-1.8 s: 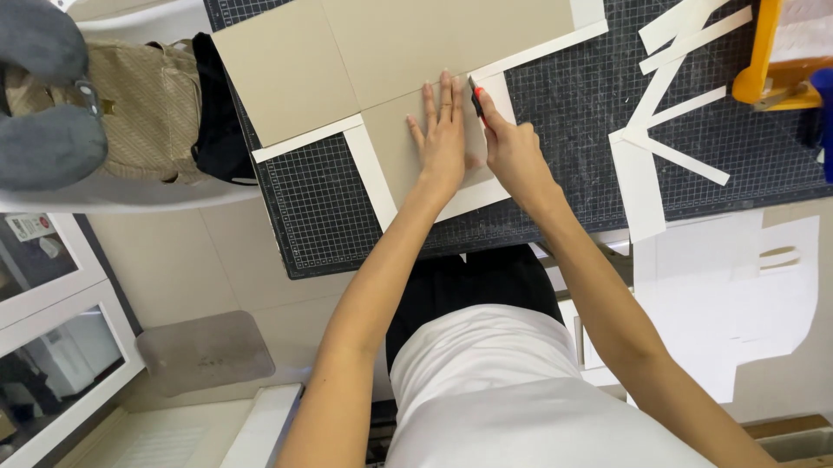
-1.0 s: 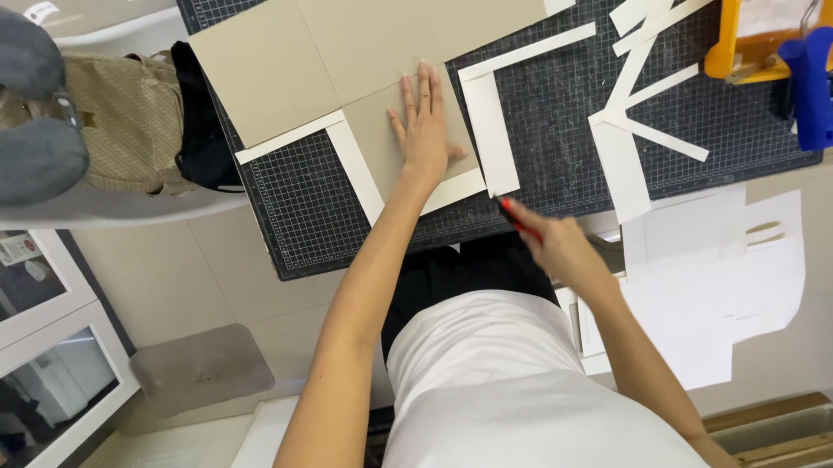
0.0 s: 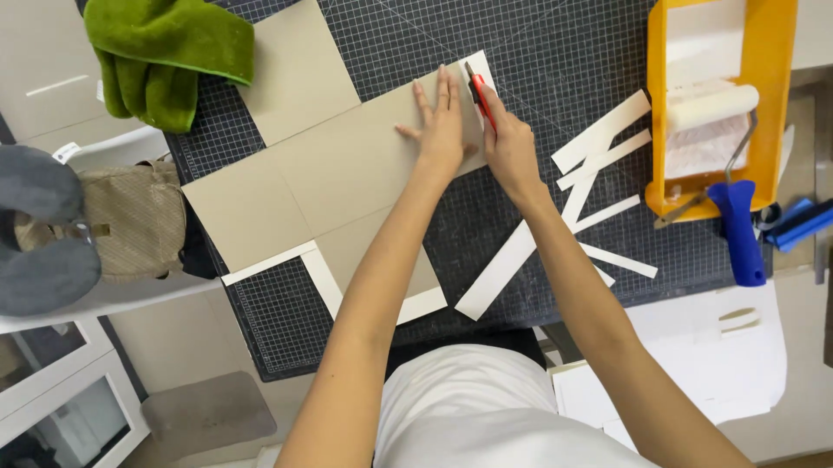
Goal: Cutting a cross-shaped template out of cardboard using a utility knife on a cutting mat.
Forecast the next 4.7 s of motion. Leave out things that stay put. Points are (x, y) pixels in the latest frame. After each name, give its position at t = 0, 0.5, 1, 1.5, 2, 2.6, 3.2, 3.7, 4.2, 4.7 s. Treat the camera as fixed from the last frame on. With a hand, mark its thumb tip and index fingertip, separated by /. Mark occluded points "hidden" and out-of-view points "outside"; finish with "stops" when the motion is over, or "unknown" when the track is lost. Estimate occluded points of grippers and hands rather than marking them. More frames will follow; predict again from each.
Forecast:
red utility knife: (479, 95) (476, 83) (514, 191) (596, 144) (519, 118) (513, 88) (533, 108) (485, 250) (463, 233) (364, 266)
cross-shaped cardboard template: (338, 175) (338, 175) (338, 175) (338, 175) (322, 179) (325, 181) (325, 180) (322, 173) (333, 203) (258, 356)
short white paper strip: (482, 75) (482, 75) (482, 75) (600, 100) (582, 115) stops
left hand: (471, 148)/(451, 75) (478, 148)/(452, 66) (477, 151)/(453, 70) (465, 124)/(455, 70) (460, 115)/(454, 87) (470, 116)/(469, 92) (447, 96)/(447, 70) (311, 274)/(285, 266) (373, 276)/(358, 269) (349, 233)/(333, 201)
right hand: (486, 117)/(479, 82) (485, 102)/(473, 70) (522, 212)/(511, 178) (590, 157)/(607, 134) (496, 147)/(510, 133) (486, 129)/(501, 102) (502, 145)/(518, 118) (470, 290)/(475, 258) (450, 268)/(456, 244) (378, 280)/(361, 261)

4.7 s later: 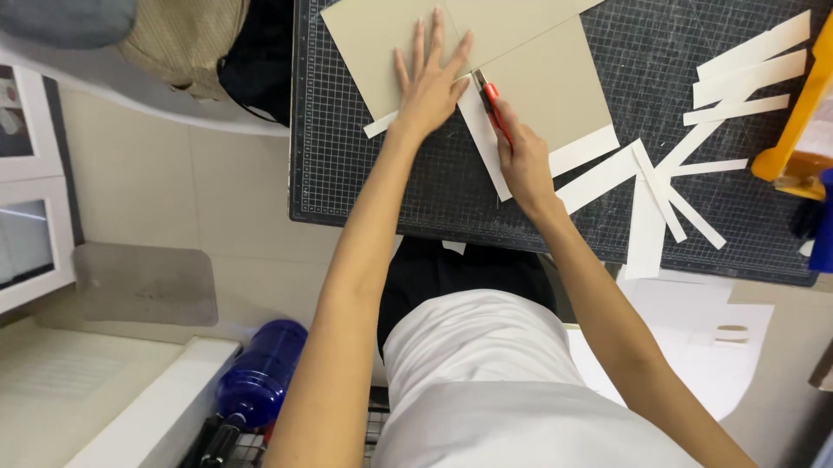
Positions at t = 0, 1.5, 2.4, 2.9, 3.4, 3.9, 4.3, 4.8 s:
red utility knife: (493, 107) (522, 189) (491, 188) (663, 196) (635, 170) (596, 105) (589, 89) (562, 167)
cross-shaped cardboard template: (501, 20) (501, 20) (490, 21) outside (405, 88) (413, 77) stops
L-shaped white paper offcut: (474, 110) (474, 110) (458, 139) (671, 171) (707, 187) stops
left hand: (467, 79)/(470, 31) (462, 77)/(472, 44) (378, 38)/(373, 34) (384, 45)/(369, 32) (374, 224)/(354, 221) (536, 154)/(564, 88) (518, 139)/(567, 72) (525, 163)/(566, 73)
right hand: (498, 130)/(495, 98) (540, 220)/(522, 186) (507, 218)/(488, 179) (651, 221)/(666, 190) (620, 185)/(647, 152) (583, 129)/(606, 96) (580, 119)/(594, 82) (555, 202)/(567, 164)

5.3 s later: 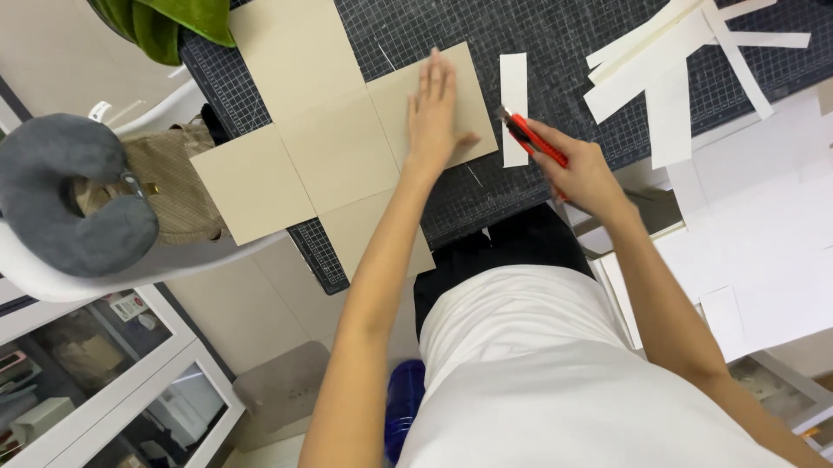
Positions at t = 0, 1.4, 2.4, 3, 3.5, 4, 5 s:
red utility knife: (535, 140) (713, 317) outside outside outside (692, 235) outside
cross-shaped cardboard template: (336, 149) (347, 157) (542, 271) outside (728, 250) stops
cross-shaped cardboard on white backing paper: (761, 241) (810, 253) outside outside outside (526, 153) (358, 51)
short white paper strip: (514, 109) (683, 76) (683, 76) (683, 76) (683, 76) hidden hidden
left hand: (477, 140)/(448, 59) (299, 237)/(306, 224) (493, 313)/(474, 275) (809, 288)/(818, 261) outside (403, 268)/(398, 246) (476, 95)/(459, 57)
right hand: (539, 159)/(525, 120) (694, 298)/(694, 319) outside unknown

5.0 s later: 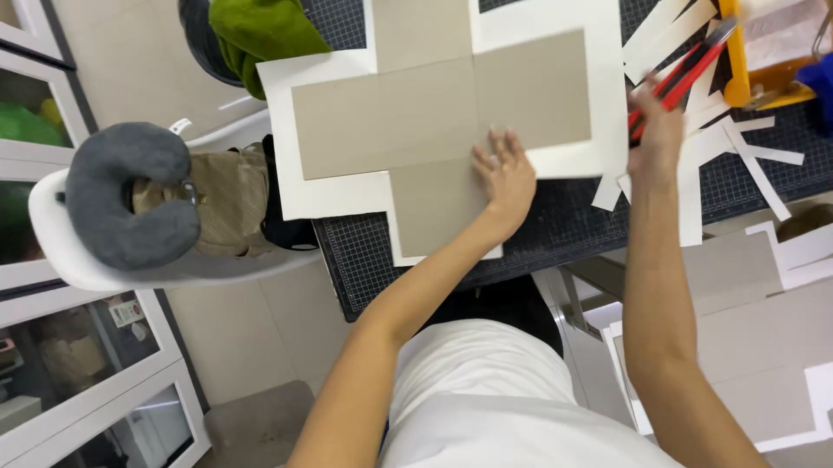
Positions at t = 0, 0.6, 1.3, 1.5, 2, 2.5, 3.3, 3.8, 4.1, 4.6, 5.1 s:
red utility knife: (677, 81) (524, 134) (511, 121) (518, 140) (547, 217) (568, 213) (492, 141) (485, 148) (484, 146) (485, 142) (531, 197)
cross-shaped cardboard on white backing paper: (429, 114) (442, 91) (442, 91) (442, 91) (442, 91) (441, 92) (478, 89) stops
left hand: (520, 164)/(510, 132) (510, 172)/(494, 101) (508, 179)/(496, 101) (510, 177)/(495, 100) (513, 178)/(495, 100) (445, 208)/(435, 194) (475, 138)/(457, 95) (476, 139)/(456, 95) (477, 140)/(457, 95) (477, 138)/(455, 94) (473, 134)/(456, 98)
right hand: (635, 89)/(647, 73) (528, 154)/(530, 124) (519, 142)/(513, 113) (529, 166)/(521, 133) (560, 245)/(551, 213) (569, 210)/(554, 205) (505, 168)/(496, 139) (501, 172)/(488, 143) (502, 175)/(487, 145) (508, 164)/(484, 140) (559, 223)/(532, 197)

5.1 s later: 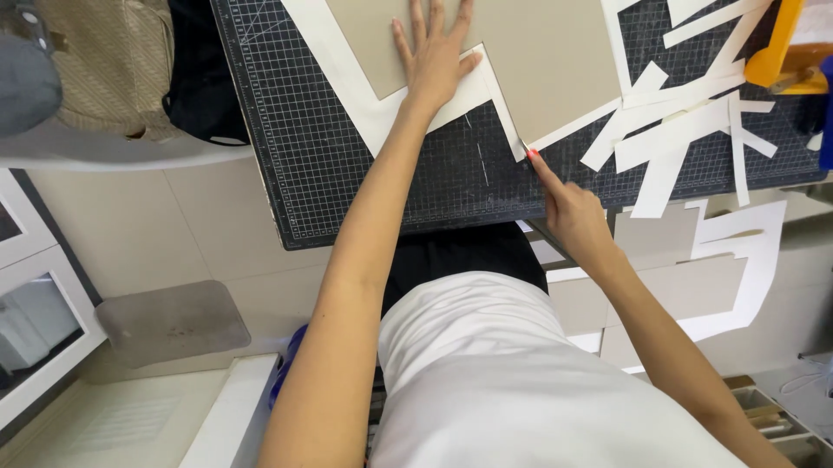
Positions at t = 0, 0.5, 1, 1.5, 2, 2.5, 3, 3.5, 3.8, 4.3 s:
red utility knife: (531, 155) (621, 152) (606, 130) (686, 49) (691, 15) (586, 32) outside outside outside outside
cross-shaped cardboard on white backing paper: (508, 16) (508, 16) outside (469, 1) outside outside outside outside outside outside
left hand: (478, 54)/outside (359, 48)/(313, 20) (345, 36)/(328, 32) (304, 46)/(284, 36) outside (372, 32)/outside (496, 36)/outside (288, 79)/(250, 85) (278, 24)/(252, 31) outside
right hand: (552, 190)/(534, 156) (602, 160)/(602, 166) (572, 126)/(592, 125) (624, 63)/(666, 56) (637, 38)/(669, 37) (551, 71)/(566, 39) outside outside outside outside

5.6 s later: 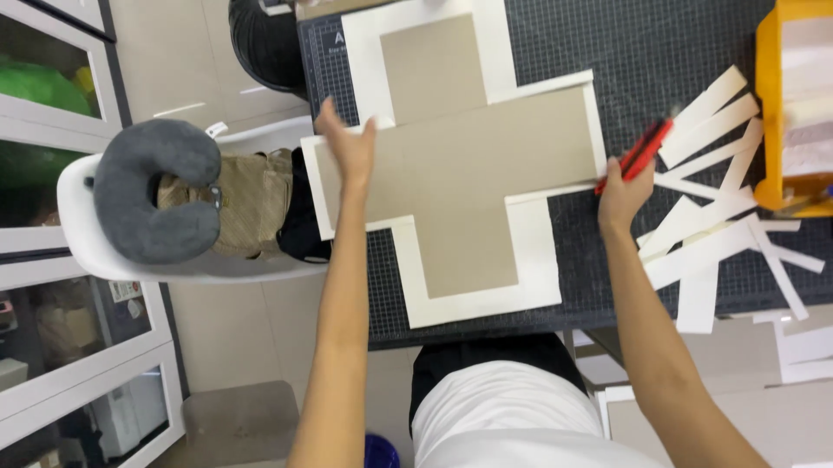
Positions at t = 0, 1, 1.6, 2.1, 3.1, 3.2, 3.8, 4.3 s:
red utility knife: (640, 152) (648, 153) (608, 150) (503, 216) (523, 280) (528, 295) (601, 256) (583, 94)
wide L-shaped white paper offcut: (532, 244) (532, 244) (532, 244) (532, 244) (532, 244) (532, 244) (568, 240) (594, 240)
left hand: (371, 122)/(328, 98) (497, 25)/outside (488, 271)/(478, 212) (504, 259)/(482, 194) (510, 261)/(482, 193) (509, 261)/(482, 192) (503, 256)/(482, 195) (555, 144)/(547, 81)
right hand: (614, 162)/(629, 156) (616, 156)/(626, 154) (576, 173)/(585, 170) (509, 236)/(503, 209) (534, 303)/(524, 273) (541, 321)/(530, 290) (588, 271)/(592, 238) (586, 113)/(586, 84)

